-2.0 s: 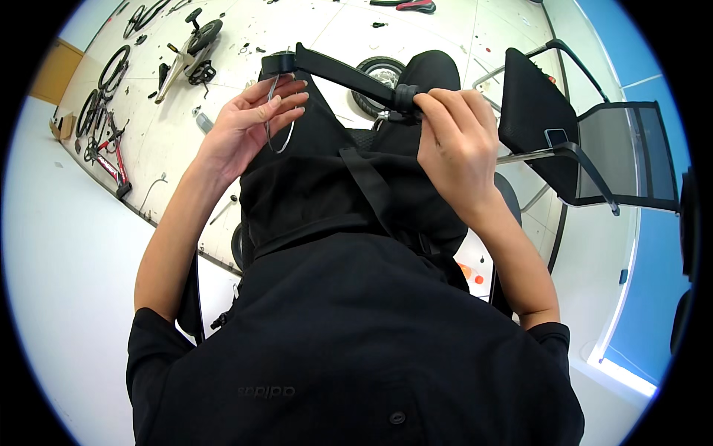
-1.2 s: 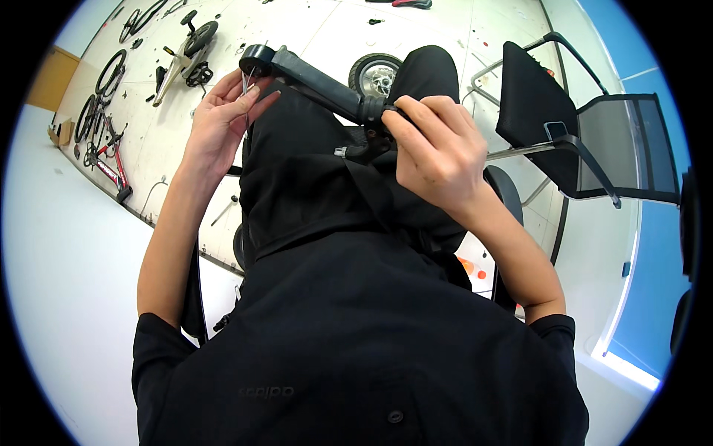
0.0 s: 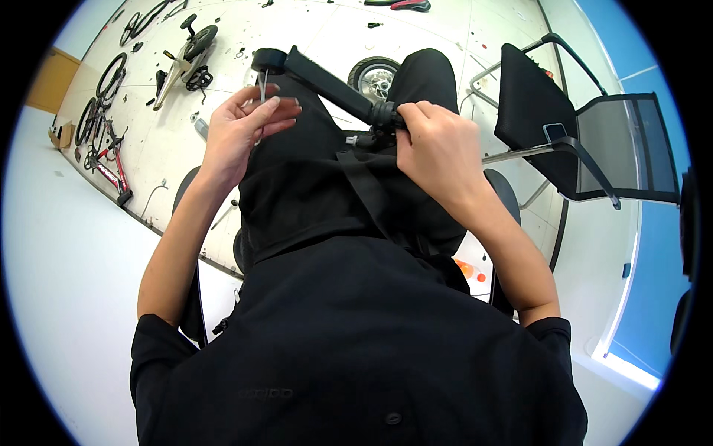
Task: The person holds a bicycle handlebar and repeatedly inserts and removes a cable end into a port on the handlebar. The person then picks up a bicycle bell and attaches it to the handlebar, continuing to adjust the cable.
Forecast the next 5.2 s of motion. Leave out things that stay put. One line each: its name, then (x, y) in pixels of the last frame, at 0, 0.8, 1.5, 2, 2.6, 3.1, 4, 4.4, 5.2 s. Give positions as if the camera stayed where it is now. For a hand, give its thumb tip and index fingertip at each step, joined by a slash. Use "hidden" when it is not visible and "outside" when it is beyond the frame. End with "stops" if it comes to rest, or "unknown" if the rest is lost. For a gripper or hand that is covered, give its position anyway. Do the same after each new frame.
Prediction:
black handlebar with brake lever mount: (356, 106) (344, 103) (344, 84) (364, 95) (362, 102) (363, 101) (371, 93) stops
coiled silver cable: (262, 100) (258, 121) (261, 123) (298, 79) (303, 77) (306, 75) (277, 61) (294, 70) (314, 77)
left hand: (274, 98)/(279, 88) (229, 73)/(269, 88) (242, 81)/(278, 91) (272, 95)/(300, 99) (270, 94)/(299, 106) (266, 108)/(294, 102) (281, 122)/(293, 93) (280, 123)/(286, 117) (283, 121)/(281, 131)
right hand: (410, 130)/(409, 122) (400, 128)/(400, 124) (410, 118)/(411, 99) (408, 127)/(423, 128) (416, 123)/(421, 121) (418, 123)/(420, 121) (430, 107)/(431, 95) stops

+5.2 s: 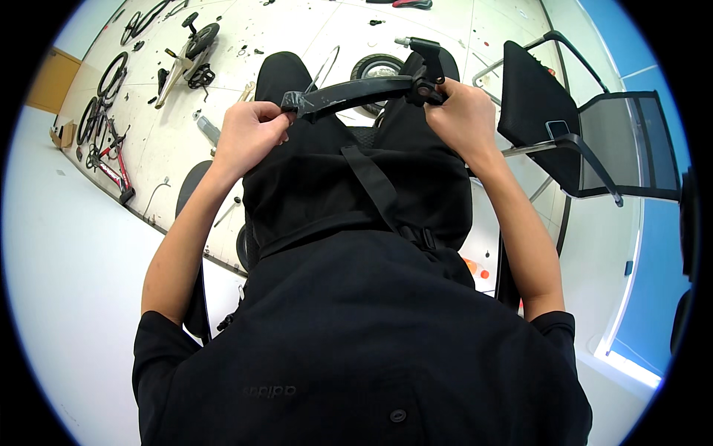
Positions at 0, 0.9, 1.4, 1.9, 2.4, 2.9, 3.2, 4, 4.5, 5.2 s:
black handlebar with brake lever mount: (379, 89) (385, 79) (386, 77) (383, 77) (378, 85) (379, 86) (378, 85) (348, 87) (355, 75) (375, 61)
coiled silver cable: (320, 72) (306, 66) (309, 65) (298, 62) (289, 70) (301, 80) (318, 78) (292, 89) (285, 110) (296, 91)
left hand: (289, 116)/(286, 126) (289, 116)/(284, 127) (292, 113)/(288, 123) (294, 117)/(292, 125) (295, 121)/(297, 132) (291, 112)/(299, 127) (285, 103)/(293, 117) (253, 88)/(270, 92) (261, 86)/(271, 88) (282, 104)/(289, 104)
right hand: (434, 102)/(435, 94) (436, 104)/(442, 92) (437, 103)/(443, 91) (435, 100)/(435, 90) (420, 98)/(424, 96) (419, 101)/(423, 98) (414, 102)/(421, 97) (386, 119)/(392, 126) (391, 114)/(398, 127) (418, 94)/(419, 88)

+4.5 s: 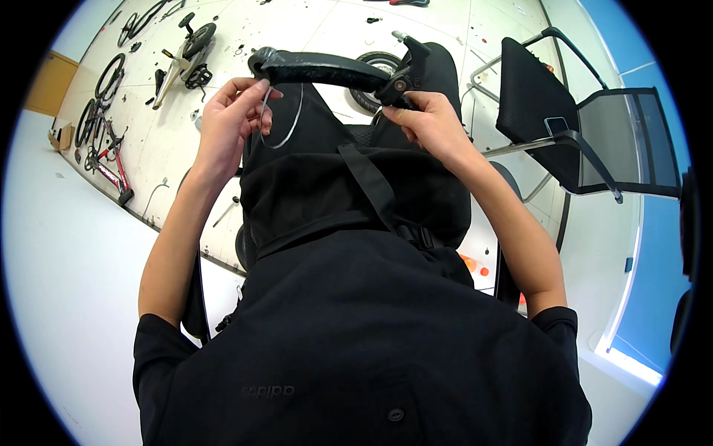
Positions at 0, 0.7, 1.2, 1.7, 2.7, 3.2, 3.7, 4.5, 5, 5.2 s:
black handlebar with brake lever mount: (351, 72) (372, 58) (378, 57) (384, 52) (389, 50) (376, 61) (374, 84) (355, 97) (358, 94) (358, 85)
coiled silver cable: (281, 109) (293, 90) (292, 87) (297, 91) (300, 97) (299, 104) (286, 103) (238, 88) (245, 84) (239, 77)
left hand: (257, 85)/(267, 87) (278, 103)/(285, 103) (282, 105)/(284, 105) (284, 97)/(282, 109) (268, 84)/(278, 100) (258, 82)/(270, 91) (273, 91)/(280, 93) (282, 109)/(281, 107) (277, 100)/(274, 106) (272, 94)/(271, 99)
right hand: (388, 112)/(395, 124) (415, 91)/(416, 85) (424, 84)/(422, 78) (429, 83)/(429, 76) (425, 90)/(428, 97) (419, 93)/(422, 95) (417, 102)/(424, 97) (403, 118)/(414, 101) (409, 119)/(416, 101) (413, 113)/(420, 95)

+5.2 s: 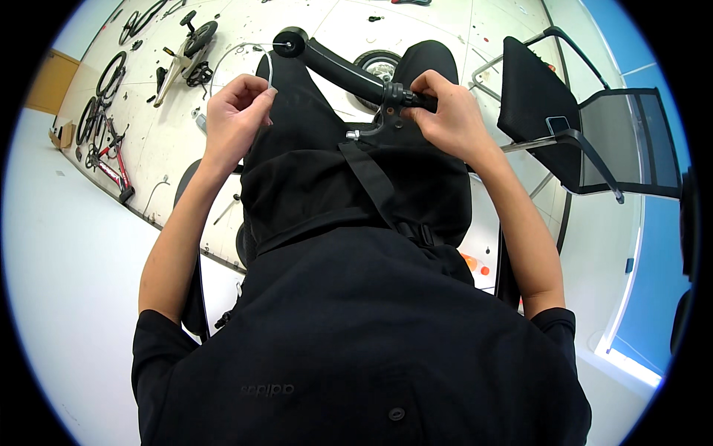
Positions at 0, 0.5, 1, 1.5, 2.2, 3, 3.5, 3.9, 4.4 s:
black handlebar with brake lever mount: (359, 83) (370, 58) (357, 68) (359, 78) (371, 73) (410, 37) (407, 48) (398, 51) (390, 52)
coiled silver cable: (239, 74) (276, 90) (273, 104) (268, 100) (269, 97) (272, 100) (270, 100) (262, 91) (268, 95)
left hand: (272, 91)/(271, 96) (241, 73)/(252, 77) (242, 75)/(256, 77) (230, 73)/(243, 75) (232, 72)/(243, 75) (255, 80)/(262, 84) (256, 80)/(262, 84) (253, 79)/(255, 81) (258, 83)/(261, 85)
right hand: (414, 110)/(421, 93) (424, 91)/(431, 76) (420, 95)/(427, 81) (420, 102)/(422, 86) (430, 98)/(433, 83) (426, 82)/(434, 93) (425, 84)/(433, 102) (434, 99)/(430, 110) (434, 99)/(439, 118)

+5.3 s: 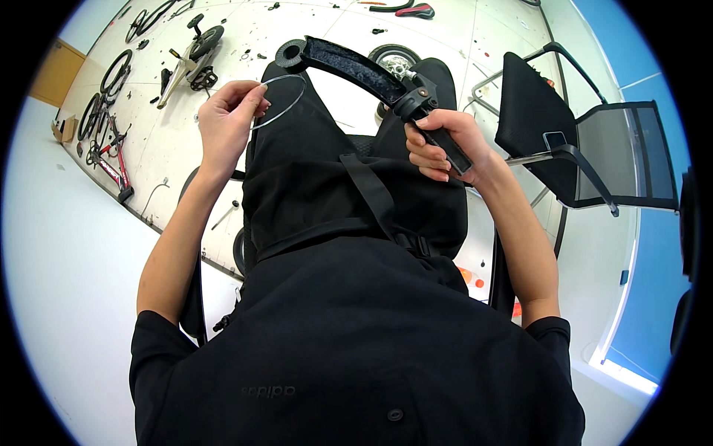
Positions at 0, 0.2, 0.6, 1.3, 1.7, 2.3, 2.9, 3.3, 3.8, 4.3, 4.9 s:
black handlebar with brake lever mount: (379, 83) (379, 82) (376, 82) (382, 78) (403, 65) (391, 95) (390, 99) (394, 95) (452, 50) (458, 43) (464, 66)
coiled silver cable: (275, 101) (278, 97) (277, 95) (270, 107) (272, 110) (273, 104) (277, 98) (276, 101) (266, 101) (257, 137) (277, 94)
left hand: (261, 90)/(263, 89) (262, 90)/(263, 87) (261, 90)/(263, 87) (255, 87)/(257, 84) (259, 89)/(263, 89) (262, 91)/(263, 88) (268, 97)/(266, 92) (261, 93)/(261, 89) (246, 86)/(247, 103) (266, 105)/(254, 130) (278, 96)/(274, 93)
right hand: (423, 121)/(430, 143) (422, 121)/(430, 143) (423, 122)/(428, 143) (419, 114)/(428, 136) (422, 114)/(424, 127) (436, 119)/(443, 109) (437, 121)/(444, 110) (437, 117)/(443, 108) (449, 84)/(459, 102) (460, 89)/(472, 116) (428, 118)/(452, 136)

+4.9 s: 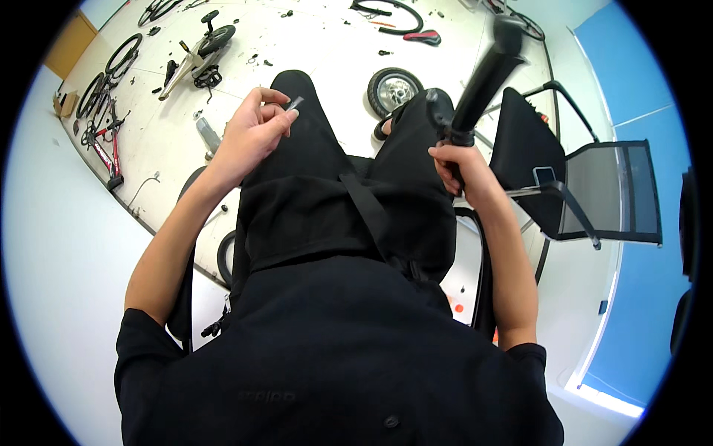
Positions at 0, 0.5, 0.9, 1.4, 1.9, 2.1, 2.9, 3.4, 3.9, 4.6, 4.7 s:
black handlebar with brake lever mount: (472, 103) (413, 130) (401, 131) (385, 142) (393, 139) (391, 140) (410, 125) (396, 127) (398, 124) (499, 89) (507, 95)
coiled silver cable: (292, 107) (223, 70) (291, 153) (290, 148) (298, 118) (302, 103) (318, 126) (315, 143) (325, 143) (324, 140) (295, 138)
left hand: (294, 110)/(289, 105) (272, 97)/(288, 91) (307, 108)/(321, 94) (308, 105)/(303, 94) (305, 120)/(309, 83) (308, 114)/(318, 102) (315, 132)/(329, 122) (303, 124)/(315, 119) (315, 134)/(329, 112) (306, 123)/(320, 112) (299, 118)/(311, 111)
right hand: (432, 148)/(452, 167) (414, 196)/(438, 198) (404, 198)/(427, 207) (400, 204)/(426, 210) (418, 193)/(431, 195) (420, 191)/(429, 192) (439, 161)/(450, 165) (429, 164)/(441, 165) (431, 163)/(441, 163) (454, 126)/(467, 147) (456, 123)/(466, 147)

